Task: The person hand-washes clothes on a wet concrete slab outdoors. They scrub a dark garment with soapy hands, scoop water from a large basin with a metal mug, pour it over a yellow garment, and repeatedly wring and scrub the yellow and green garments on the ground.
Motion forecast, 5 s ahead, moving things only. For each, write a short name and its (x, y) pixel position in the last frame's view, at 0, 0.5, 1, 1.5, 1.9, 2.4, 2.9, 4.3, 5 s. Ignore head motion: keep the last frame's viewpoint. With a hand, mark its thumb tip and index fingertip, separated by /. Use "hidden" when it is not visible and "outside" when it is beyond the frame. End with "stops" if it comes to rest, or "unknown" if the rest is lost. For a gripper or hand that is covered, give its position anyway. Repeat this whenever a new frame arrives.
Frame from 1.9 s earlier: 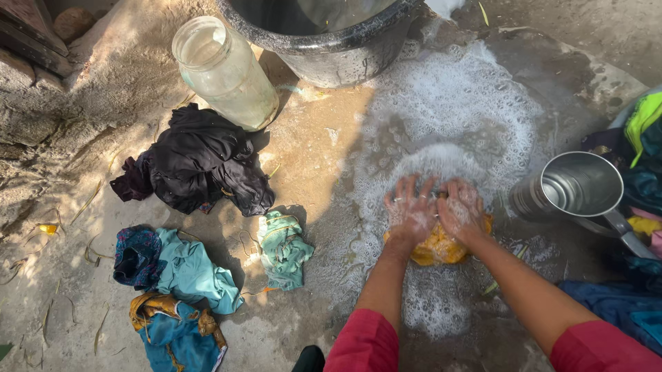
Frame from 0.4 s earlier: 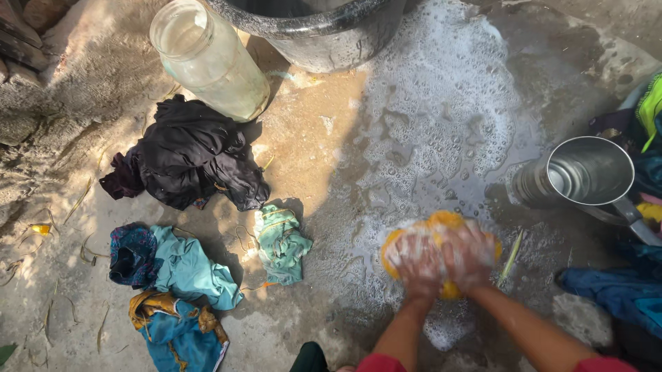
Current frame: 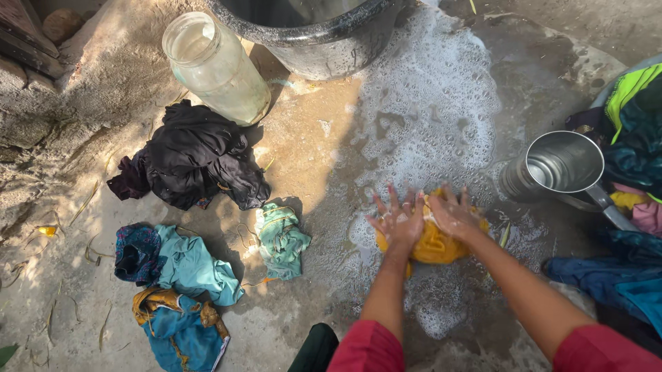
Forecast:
yellow garment: (434, 236) (431, 260) (429, 255) (454, 202) (423, 183) (426, 226) (414, 217) (431, 216) (422, 231)
steel mug with handle: (553, 167) (553, 167) (553, 167) (553, 167) (554, 166) (482, 182) (485, 194) (526, 135) (526, 135)
left hand: (420, 205)/(407, 190) (420, 240)/(411, 230) (411, 216)/(405, 222) (414, 178)/(420, 169) (468, 214)/(449, 203) (438, 223)/(428, 196) (446, 231)/(421, 201) (413, 197)/(396, 186) (414, 184)/(409, 187)
right hand: (427, 199)/(435, 187) (432, 244)/(436, 236) (430, 218)/(433, 223) (482, 137)/(488, 144) (523, 187)/(526, 173) (500, 207)/(500, 211) (471, 230)/(476, 225) (429, 189)/(438, 171) (433, 185)/(437, 193)

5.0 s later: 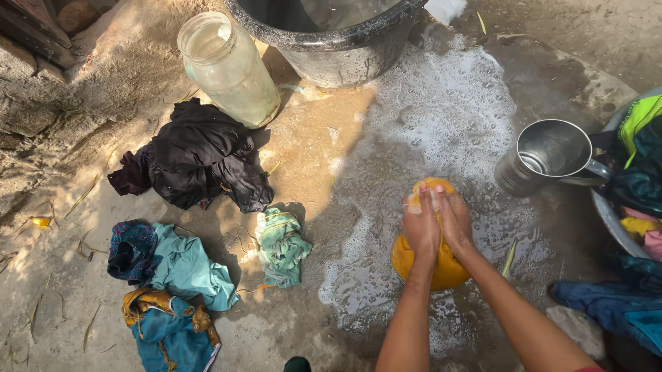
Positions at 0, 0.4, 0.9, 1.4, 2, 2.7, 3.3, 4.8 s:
yellow garment: (432, 246) (440, 243) (434, 236) (436, 224) (434, 226) (447, 232) (443, 221) (441, 258)
left hand: (427, 198)/(421, 201) (421, 223)/(403, 212) (419, 234)/(400, 216) (438, 235)/(425, 218) (432, 223)/(406, 207) (440, 198)/(420, 182) (434, 182)/(421, 161) (431, 231)/(424, 225)
right hand: (444, 200)/(448, 208) (463, 215)/(473, 206) (453, 226)/(468, 209) (450, 225)/(460, 209) (452, 217)/(463, 202) (449, 190)/(454, 180) (438, 185)/(442, 171) (438, 233)/(439, 232)

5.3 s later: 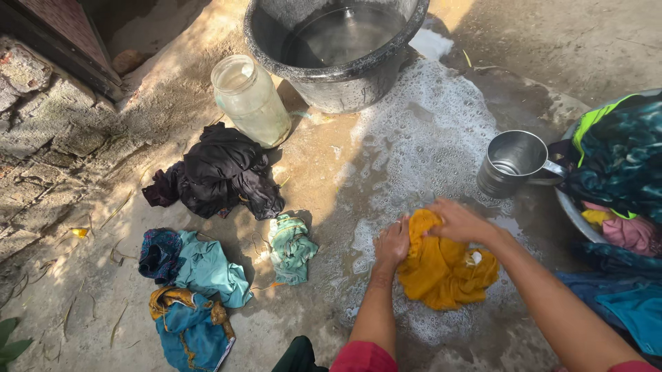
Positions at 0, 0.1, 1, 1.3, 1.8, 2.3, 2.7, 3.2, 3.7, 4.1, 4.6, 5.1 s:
yellow garment: (443, 262) (448, 253) (448, 206) (445, 212) (444, 205) (439, 199) (437, 207) (433, 210) (434, 201) (435, 231) (431, 203) (433, 217)
steel mug with handle: (512, 162) (512, 162) (518, 155) (500, 175) (521, 133) (504, 126) (491, 119) stops
left hand: (405, 225)/(401, 227) (409, 216)/(404, 201) (456, 233)/(452, 231) (440, 197)/(448, 196) (459, 208)/(449, 179) (421, 181)/(410, 174) (415, 195)/(407, 186) (431, 219)/(424, 211) (428, 205)/(424, 199) (418, 189)/(414, 192) (423, 169)/(409, 161) (428, 180)/(416, 171)
right hand: (427, 239)/(423, 213) (425, 212)/(416, 197) (519, 176)/(516, 169) (489, 204)/(485, 201) (491, 174)/(487, 167) (503, 153)/(506, 146) (442, 204)/(444, 187) (443, 214)/(448, 204) (435, 207)/(439, 202) (429, 187)/(428, 185) (425, 176)/(436, 163) (434, 179)/(441, 179)

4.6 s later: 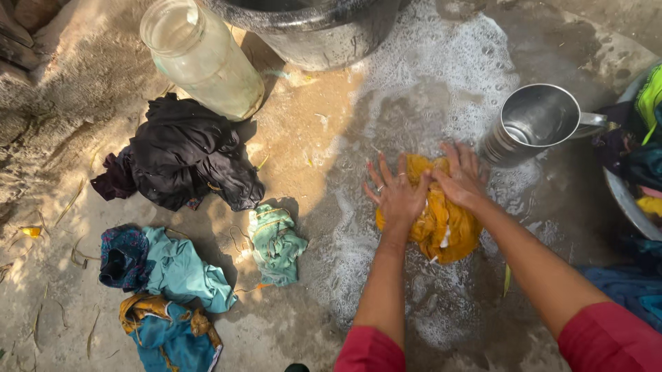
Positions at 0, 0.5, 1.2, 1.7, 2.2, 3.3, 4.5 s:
yellow garment: (437, 212) (439, 228) (442, 255) (441, 255) (438, 228) (439, 231) (450, 265)
left hand: (426, 173)/(409, 162) (432, 185)/(417, 172) (424, 208)/(417, 206) (424, 203)/(406, 198) (420, 212)/(396, 196) (430, 193)/(410, 171) (445, 261)/(433, 245)
right hand: (428, 178)/(441, 160) (439, 182)/(448, 181) (445, 203)/(444, 197) (447, 204)/(450, 189) (448, 201)/(460, 185) (439, 191)/(448, 180) (453, 260)/(456, 245)

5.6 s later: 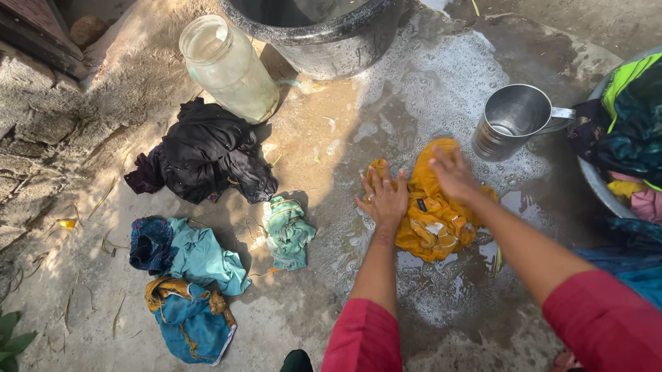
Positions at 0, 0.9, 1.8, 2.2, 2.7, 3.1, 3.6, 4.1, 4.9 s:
yellow garment: (432, 205) (441, 213) (429, 216) (432, 235) (433, 236) (433, 233) (428, 238) (512, 145) outside
left hand: (406, 175)/(389, 162) (425, 201)/(418, 206) (409, 175)/(405, 165) (402, 200)/(394, 191) (439, 246)/(427, 233) (430, 227)/(421, 220) (424, 192)/(415, 205) (498, 73)/(479, 78) outside
right hand: (435, 161)/(439, 146) (429, 203)/(432, 205) (457, 162)/(450, 164) (447, 192)/(445, 196) (431, 250)/(436, 224) (438, 223)/(439, 216) (438, 190)/(439, 200) (526, 60)/(519, 76) outside

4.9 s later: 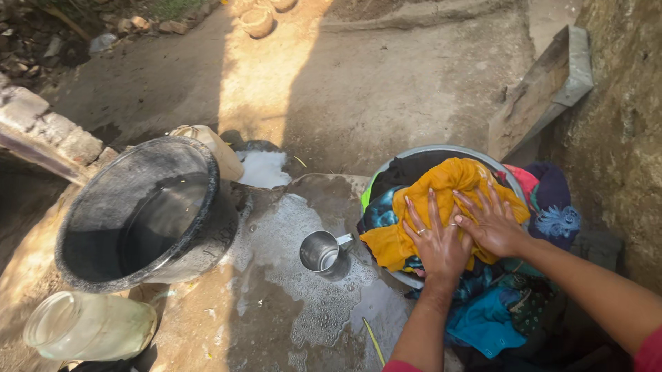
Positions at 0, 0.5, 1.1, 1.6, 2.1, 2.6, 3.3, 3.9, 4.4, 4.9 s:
yellow garment: (443, 212) (446, 203) (477, 217) (389, 273) stops
steel mug with handle: (323, 254) (323, 254) (323, 254) (323, 254) (323, 254) (323, 254) (323, 254) (323, 254) (323, 254) (341, 247)
small pale green garment: outside outside outside outside outside outside outside outside (273, 367) (304, 305)
left hand: (466, 230)/(456, 201) (474, 215)/(458, 181) (449, 213)/(416, 180) (405, 225)/(376, 198) (282, 254)/(259, 230) (214, 321)/(187, 304) outside (236, 371)/(228, 353) outside/(273, 354) (323, 324)/(305, 307)
right hand: (455, 221)/(454, 191) (458, 194)/(460, 171) (441, 170)/(448, 147) (391, 188)/(394, 156) (290, 233)/(285, 205) (223, 299)/(208, 276) outside (233, 350)/(232, 331) (321, 286)/(307, 275) (350, 264)/(349, 259)

